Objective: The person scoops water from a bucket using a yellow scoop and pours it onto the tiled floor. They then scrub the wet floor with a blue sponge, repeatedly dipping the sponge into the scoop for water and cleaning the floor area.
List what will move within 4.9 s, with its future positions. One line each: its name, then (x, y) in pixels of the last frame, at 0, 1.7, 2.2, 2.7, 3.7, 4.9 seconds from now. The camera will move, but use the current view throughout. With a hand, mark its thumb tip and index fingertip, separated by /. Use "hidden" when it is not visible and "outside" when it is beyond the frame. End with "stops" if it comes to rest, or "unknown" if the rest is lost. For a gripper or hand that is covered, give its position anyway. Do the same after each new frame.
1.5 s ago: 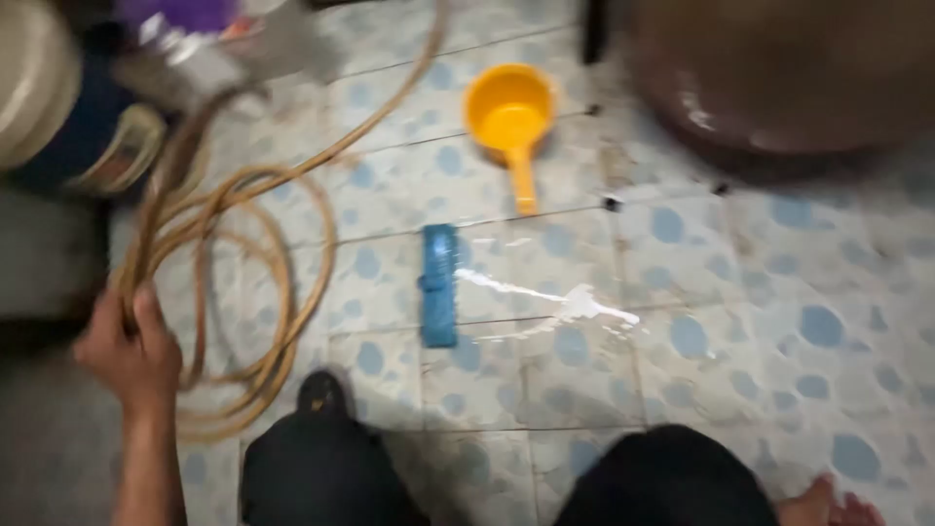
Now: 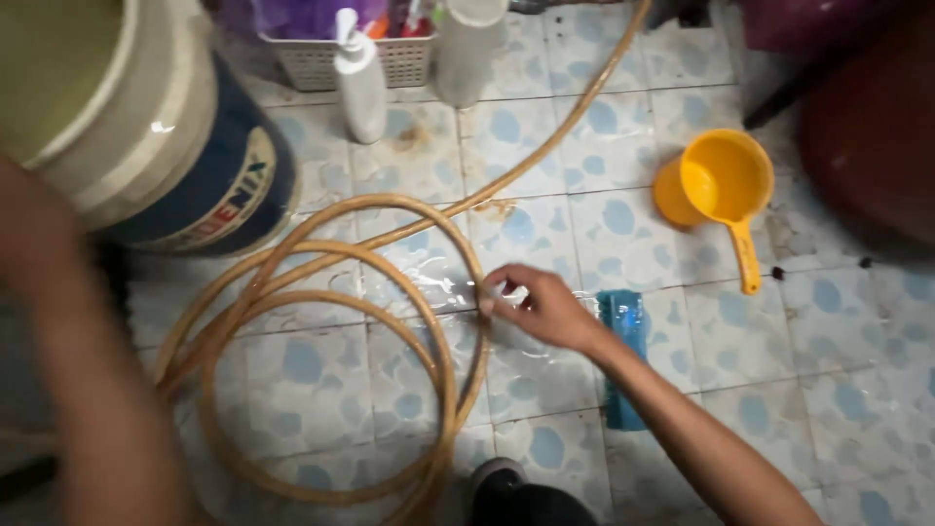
yellow plastic water scoop: (722, 183) (722, 183) (722, 183) (722, 183) (612, 118) outside
tan coiled water hose: (314, 314) (323, 233) stops

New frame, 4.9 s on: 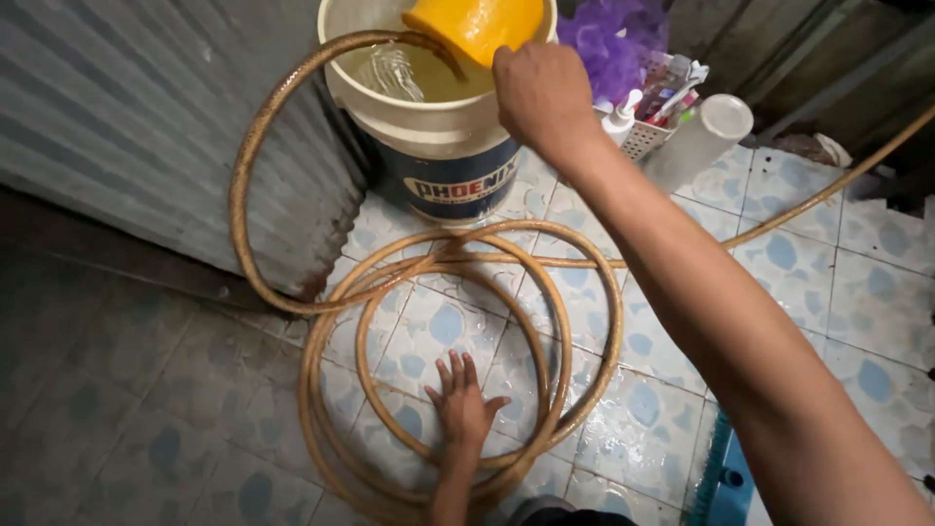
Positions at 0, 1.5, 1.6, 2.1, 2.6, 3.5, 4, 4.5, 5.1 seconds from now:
yellow plastic water scoop: (479, 23) (721, 205) (740, 280) outside outside outside outside outside outside
blue scrub brush: (726, 475) (726, 475) (726, 475) (726, 475) (726, 475) (654, 517) outside outside outside
left hand: (510, 398)/(465, 354) (518, 403)/(484, 368) (566, 411)/(545, 385) outside outside (702, 507)/(692, 456) outside outside outside
right hand: (523, 75)/(520, 75) (925, 384)/(902, 441) outside outside outside outside outside outside outside

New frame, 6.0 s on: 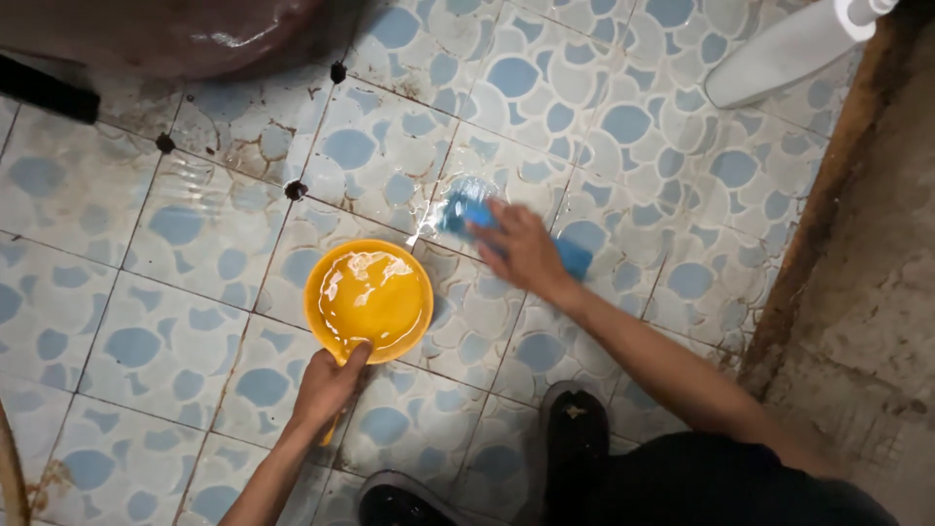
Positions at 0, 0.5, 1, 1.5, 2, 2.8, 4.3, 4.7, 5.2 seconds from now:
yellow plastic water scoop: (368, 302) (367, 299) (361, 299) (358, 298) (359, 296) (350, 294) (355, 294) (353, 295) (364, 265)
blue scrub brush: (514, 235) (569, 169) (604, 190) (610, 242) (576, 290) (602, 257) (630, 226) (693, 274) (645, 262)
left hand: (373, 338)/(363, 358) (366, 341)/(348, 361) (356, 335)/(343, 365) (354, 333)/(334, 366) (357, 331)/(334, 368) (354, 332)/(339, 365) (361, 333)/(348, 360) (357, 329)/(338, 360) (381, 303)/(356, 333)
right hand: (481, 244)/(472, 226) (535, 164)/(534, 140) (573, 181)/(575, 160) (579, 238)/(582, 213) (544, 295)/(545, 277) (572, 260)/(572, 243) (602, 225)/(607, 207) (673, 257)/(684, 241) (624, 249)/(634, 233)

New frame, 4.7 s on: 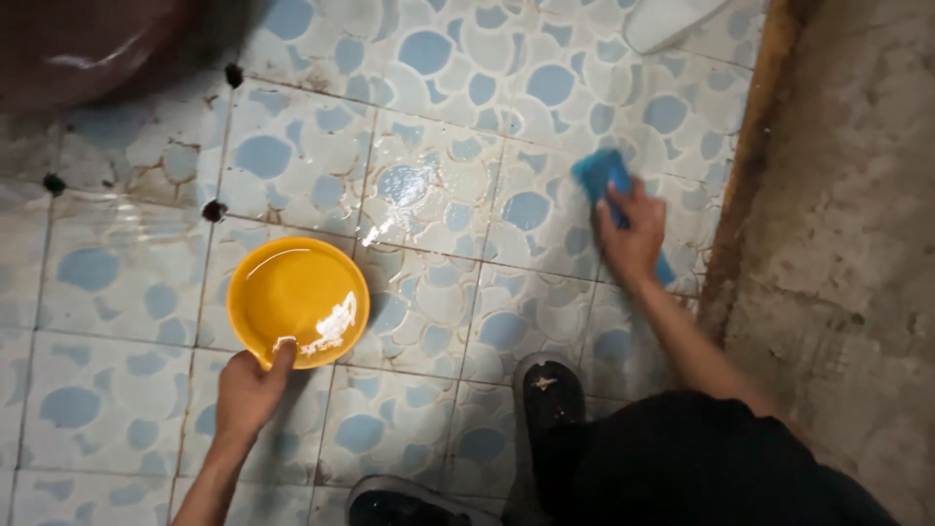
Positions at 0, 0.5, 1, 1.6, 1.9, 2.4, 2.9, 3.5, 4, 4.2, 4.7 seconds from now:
yellow plastic water scoop: (298, 304) (316, 272) (319, 272) (298, 268) (297, 275) (302, 269) stops
blue scrub brush: (625, 218) (581, 215) (622, 218) (655, 248) (655, 204) (615, 225) (624, 258) (606, 244) (631, 200) (603, 228) (616, 183)
left hand: (291, 343)/(281, 378) (309, 312)/(290, 347) (310, 233)/(271, 233) (297, 195)/(284, 210) (291, 197)/(287, 212) (298, 193)/(282, 226) (297, 191)/(285, 210) (298, 189)/(286, 207) stops
right hand: (599, 206)/(607, 188) (550, 207)/(556, 189) (593, 204)/(603, 188) (624, 226)/(637, 209) (627, 184)/(641, 166) (586, 209)/(598, 190) (594, 242)/(608, 224) (580, 234)/(588, 212) (601, 186)/(609, 165) (586, 220)/(601, 189) (604, 166)/(617, 135)

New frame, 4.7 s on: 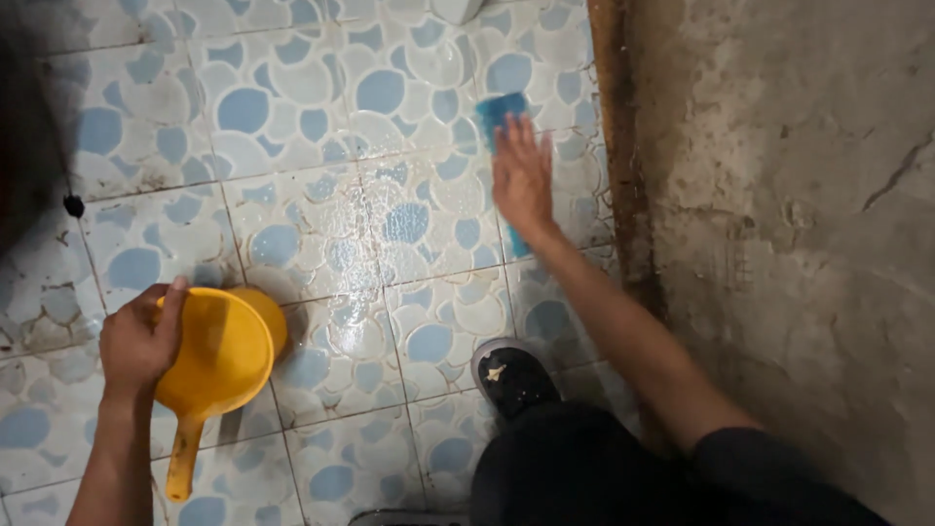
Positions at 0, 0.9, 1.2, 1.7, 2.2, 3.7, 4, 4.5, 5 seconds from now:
yellow plastic water scoop: (215, 352) (217, 360) (217, 360) (221, 360) (224, 370) (213, 370) (214, 364) (210, 375) (221, 366)
blue scrub brush: (513, 172) (629, 151) (609, 188) (606, 125) (634, 208) (636, 231) (643, 192) (626, 110) (624, 132)
left hand: (180, 285)/(185, 300) (178, 291)/(182, 307) (181, 290)/(184, 306) (186, 292)/(189, 305) (184, 300)/(185, 313) (172, 299)/(179, 324) (174, 297)/(188, 313) (169, 299)/(187, 316) (184, 294)/(199, 313)
right hand: (495, 159)/(494, 125) (615, 128)/(618, 104) (597, 169)/(596, 145) (598, 99)/(593, 74) (626, 184)/(623, 162) (627, 222)/(624, 201) (632, 177)/(630, 154) (622, 80)/(618, 54) (617, 112)/(611, 87)

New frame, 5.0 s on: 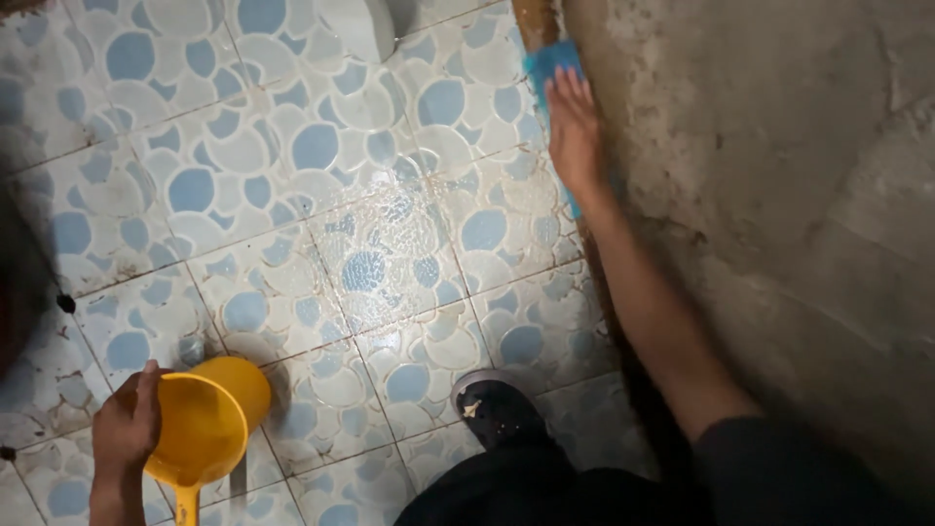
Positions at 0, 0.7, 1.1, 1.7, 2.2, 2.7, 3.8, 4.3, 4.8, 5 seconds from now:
yellow plastic water scoop: (199, 424) (207, 426) (202, 440) (213, 423) (214, 421) (214, 438) (219, 427) stops
blue scrub brush: (568, 126) (607, 192) (557, 91) (569, 150) (589, 178) (560, 91) (467, 225) (448, 236) (512, 210) (564, 191)
left hand: (148, 363)/(173, 375) (154, 359)/(178, 370) (150, 372)/(171, 385) (164, 357)/(183, 368) (161, 356)/(183, 365) (170, 369)/(188, 378) (173, 364)/(191, 370) (178, 357)/(195, 359) (168, 360)/(185, 364) (172, 360)/(186, 363)
right hand: (557, 105)/(546, 80) (602, 181)/(589, 154) (556, 53)/(548, 27) (560, 132)/(543, 107) (580, 159)/(570, 133) (561, 52)/(540, 27) (461, 226)/(447, 208) (440, 232)/(433, 219) (504, 201)/(489, 178) (560, 176)/(542, 153)

